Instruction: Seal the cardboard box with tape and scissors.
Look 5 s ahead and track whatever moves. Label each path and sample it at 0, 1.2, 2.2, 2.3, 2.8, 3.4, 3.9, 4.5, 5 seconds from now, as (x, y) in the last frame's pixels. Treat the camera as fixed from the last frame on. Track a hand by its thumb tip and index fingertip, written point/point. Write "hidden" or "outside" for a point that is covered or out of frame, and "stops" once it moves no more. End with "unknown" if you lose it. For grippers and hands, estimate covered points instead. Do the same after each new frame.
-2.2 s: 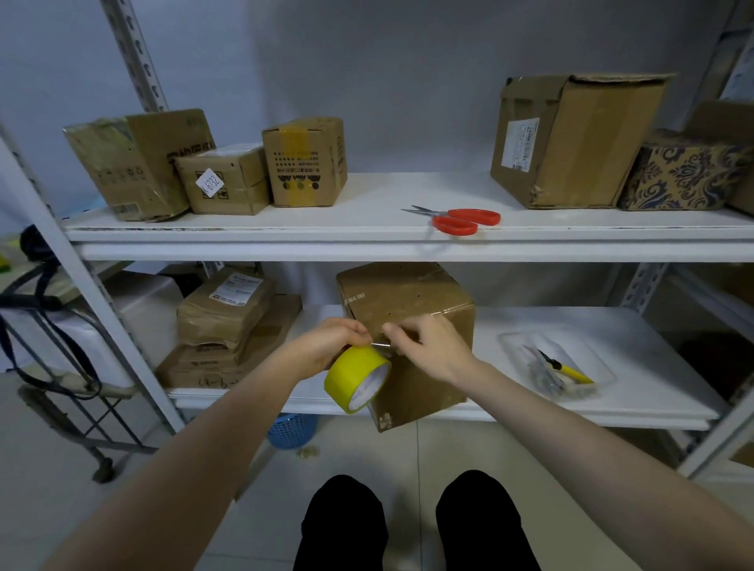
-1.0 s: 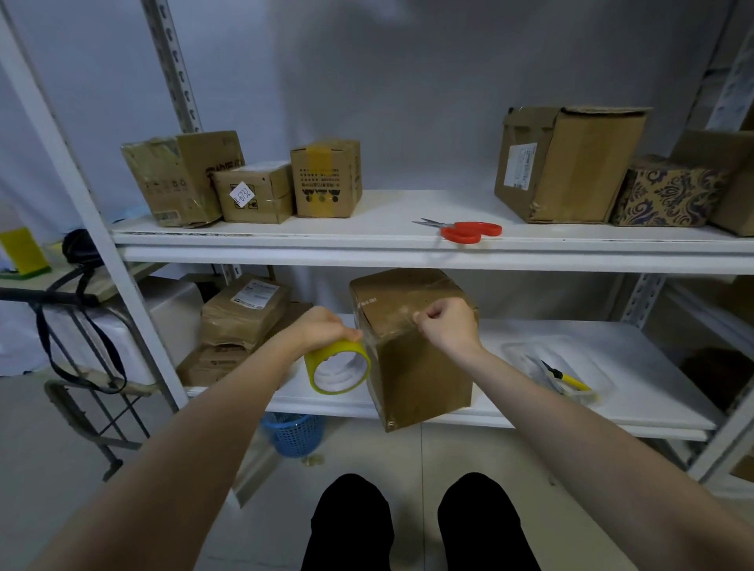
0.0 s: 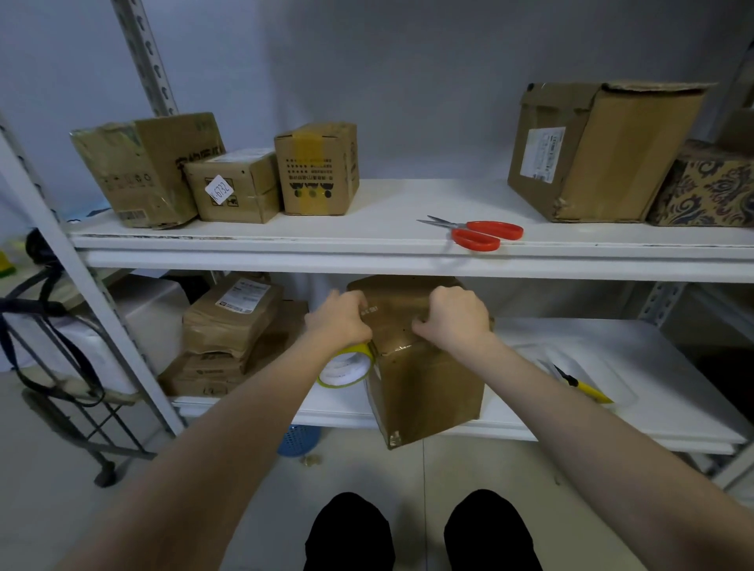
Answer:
yellow tape roll: (345, 365) (364, 387) (376, 416) (379, 413) (380, 408) (383, 418) (397, 418) stops
brown cardboard box with label: (422, 353) (410, 354) (412, 354) (412, 354) (411, 353) (415, 352) (418, 357) (439, 360) (425, 356)
red-handled scissors: (475, 232) (475, 232) (475, 232) (475, 232) (475, 232) (475, 232) (475, 232) (459, 237) (478, 388)
left hand: (364, 331)/(370, 317) (405, 357)/(402, 330) (393, 371)/(368, 381) (392, 369)/(367, 378) (393, 373)/(380, 375) (398, 386)/(389, 379) (392, 345)/(392, 346) (401, 293)/(411, 252) (380, 343)/(380, 323)
right hand: (416, 315)/(434, 320) (415, 346)/(415, 340) (397, 351)/(407, 320) (395, 352)/(410, 328) (406, 394)/(422, 358) (404, 367)/(419, 330) (433, 293)/(425, 283) (451, 249)/(480, 239) (450, 393)/(487, 406)

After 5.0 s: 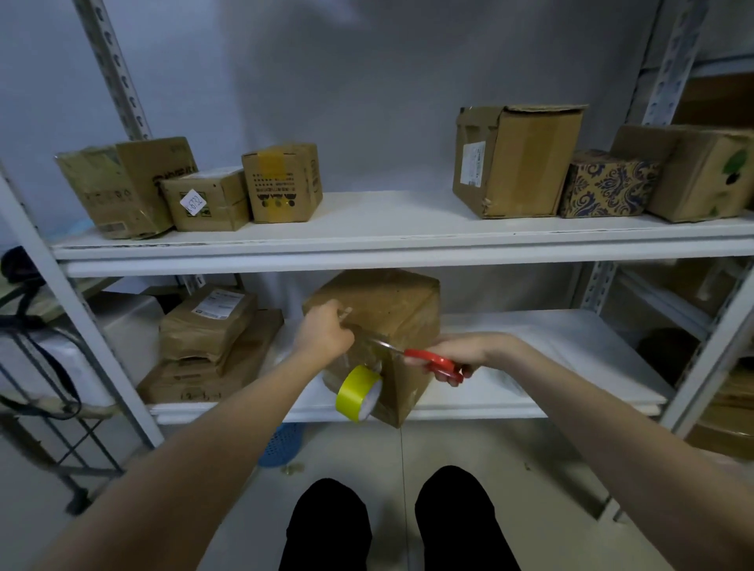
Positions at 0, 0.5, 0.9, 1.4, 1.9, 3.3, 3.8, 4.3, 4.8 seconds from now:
yellow tape roll: (358, 393) (359, 395) (355, 404) (358, 402) (346, 415) (345, 374) (329, 381) (322, 368) (325, 368)
red-handled scissors: (424, 358) (428, 389) (410, 388) (406, 379) (405, 392) (416, 228) stops
left hand: (342, 329)/(342, 313) (364, 368)/(364, 366) (364, 376)/(366, 374) (370, 374)/(366, 374) (363, 383)/(358, 382) (360, 344)/(361, 341) (344, 351)/(347, 351) (333, 337)/(337, 338) (340, 336)/(341, 339)
right hand: (398, 361)/(432, 372) (404, 388)/(436, 401) (387, 384)/(414, 397) (384, 373)/(413, 386) (382, 390)/(408, 401) (363, 269)/(358, 268) (377, 355)/(366, 308) (423, 322)/(403, 304) (393, 344)/(374, 337)

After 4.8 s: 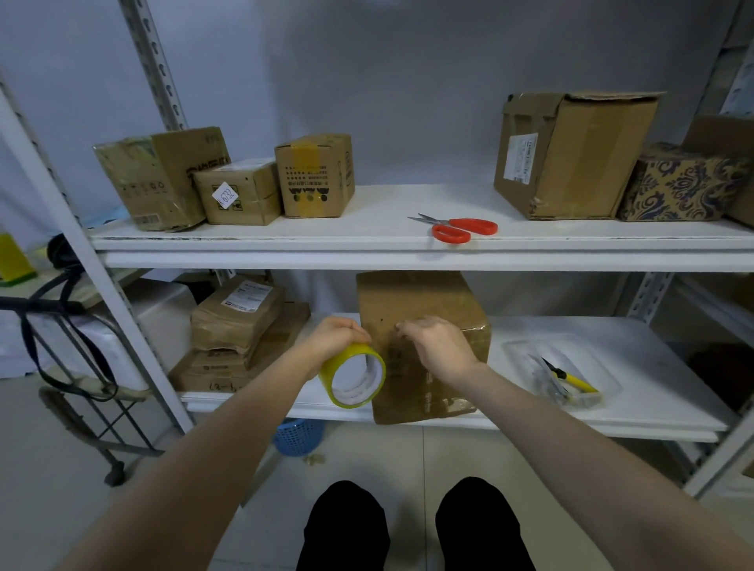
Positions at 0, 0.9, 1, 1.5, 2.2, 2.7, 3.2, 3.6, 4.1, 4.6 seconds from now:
yellow tape roll: (353, 374) (348, 371) (355, 367) (324, 370) (350, 367) (360, 366) (361, 371) (361, 367) (372, 360) (384, 398)
brown cardboard box with label: (422, 344) (425, 350) (425, 350) (425, 350) (425, 350) (425, 350) (421, 351) (422, 348) (426, 346) (400, 339)
left hand: (369, 339)/(371, 342) (360, 334)/(369, 336) (361, 337)/(367, 323) (360, 346)/(337, 357) (378, 337)/(362, 340) (387, 334)/(366, 334) (385, 341)/(375, 320) (384, 338)/(392, 336) (376, 334)/(369, 339) (404, 360)/(390, 363)
right hand: (424, 349)/(404, 341) (369, 336)/(374, 352) (373, 331)/(378, 347) (386, 316)/(387, 329) (413, 314)/(420, 325) (425, 314)/(430, 325) (426, 317)/(448, 311) (399, 341)/(401, 320) (402, 336)/(408, 309) (417, 333)/(414, 308)

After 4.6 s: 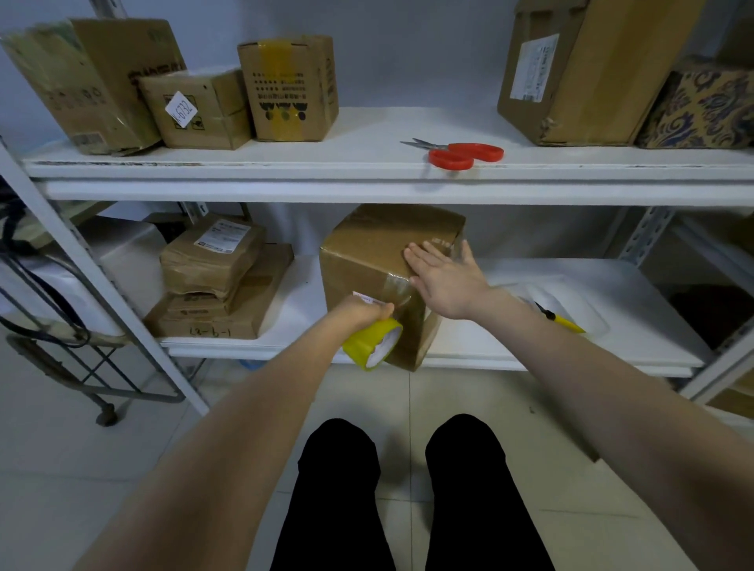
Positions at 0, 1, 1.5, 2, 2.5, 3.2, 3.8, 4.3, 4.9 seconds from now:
yellow tape roll: (373, 341) (382, 335) (375, 335) (362, 334) (365, 333) (357, 332) (375, 340) (373, 345) (353, 356)
brown cardboard box with label: (391, 280) (398, 276) (433, 275) stops
red-handled scissors: (455, 153) (455, 153) (450, 154) (430, 267) (445, 344) (438, 334) (447, 340) (417, 329) (423, 344)
left hand: (394, 302)/(380, 305) (392, 303)/(389, 301) (400, 304)/(388, 304) (381, 302)/(378, 307) (387, 297)/(378, 299) (374, 295)/(367, 297) (385, 309)/(385, 309) (383, 305)/(372, 309) (371, 328)/(364, 328)
right hand: (409, 274)/(405, 248) (397, 270)/(397, 251) (439, 151)/(472, 158) (411, 272)/(435, 294) (425, 332)/(451, 366) (418, 323)/(437, 352) (425, 327)/(456, 361) (397, 319)/(427, 347) (395, 334)/(428, 352)

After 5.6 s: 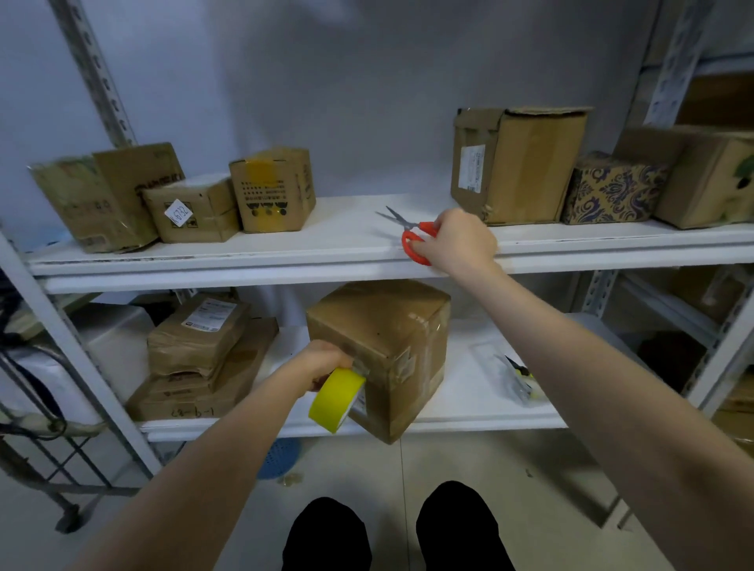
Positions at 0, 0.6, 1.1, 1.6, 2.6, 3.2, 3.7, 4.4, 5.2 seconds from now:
yellow tape roll: (337, 399) (331, 418) (330, 423) (327, 404) (315, 401) (314, 402) (314, 390) (292, 344) (289, 393)
brown cardboard box with label: (382, 353) (380, 349) (376, 349) (379, 354) (379, 360) (374, 363) stops
left hand: (356, 364)/(352, 360) (345, 383)/(343, 386) (345, 386)/(346, 386) (339, 367)/(342, 368) (333, 363)/(335, 364) (330, 364)/(330, 365) (323, 355)/(328, 354) (308, 336)/(302, 312) (317, 350)/(285, 365)
right hand: (407, 236)/(435, 231) (361, 358)/(369, 323) (371, 363)/(376, 329) (392, 363)/(398, 338) (406, 350)/(419, 345) (371, 365)/(375, 350) (325, 350)/(336, 356) (314, 317)/(317, 330) (379, 302)/(383, 316)

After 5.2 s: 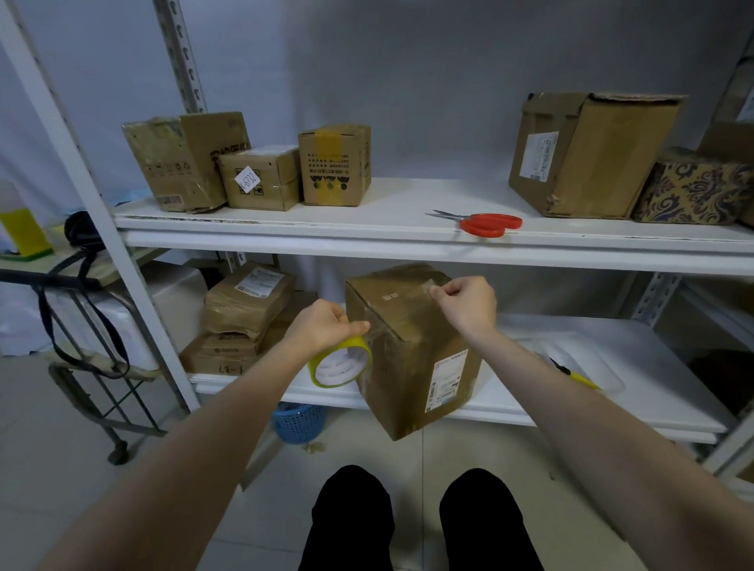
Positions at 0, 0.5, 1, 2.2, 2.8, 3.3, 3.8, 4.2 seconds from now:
yellow tape roll: (339, 360) (342, 361) (362, 368) (393, 380) (419, 393) (421, 391) (411, 386) (413, 389)
brown cardboard box with label: (416, 346) (416, 346) (417, 341) (414, 336) (409, 333) stops
red-handled scissors: (481, 223) (481, 223) (481, 223) (481, 223) (481, 223) (481, 223) (465, 219) (472, 230)
left hand: (367, 323)/(338, 333) (370, 328)/(358, 331) (379, 322)/(391, 307) (409, 349)/(397, 353) (423, 359)/(419, 359) (425, 357)/(423, 358) (413, 355)/(415, 352) (421, 355)/(418, 355)
right hand: (432, 284)/(434, 298) (425, 294)/(439, 307) (452, 301)/(444, 291) (407, 329)/(423, 303) (419, 329)/(424, 297) (420, 299)/(415, 286) (471, 213)/(501, 196) (464, 232)/(496, 231)

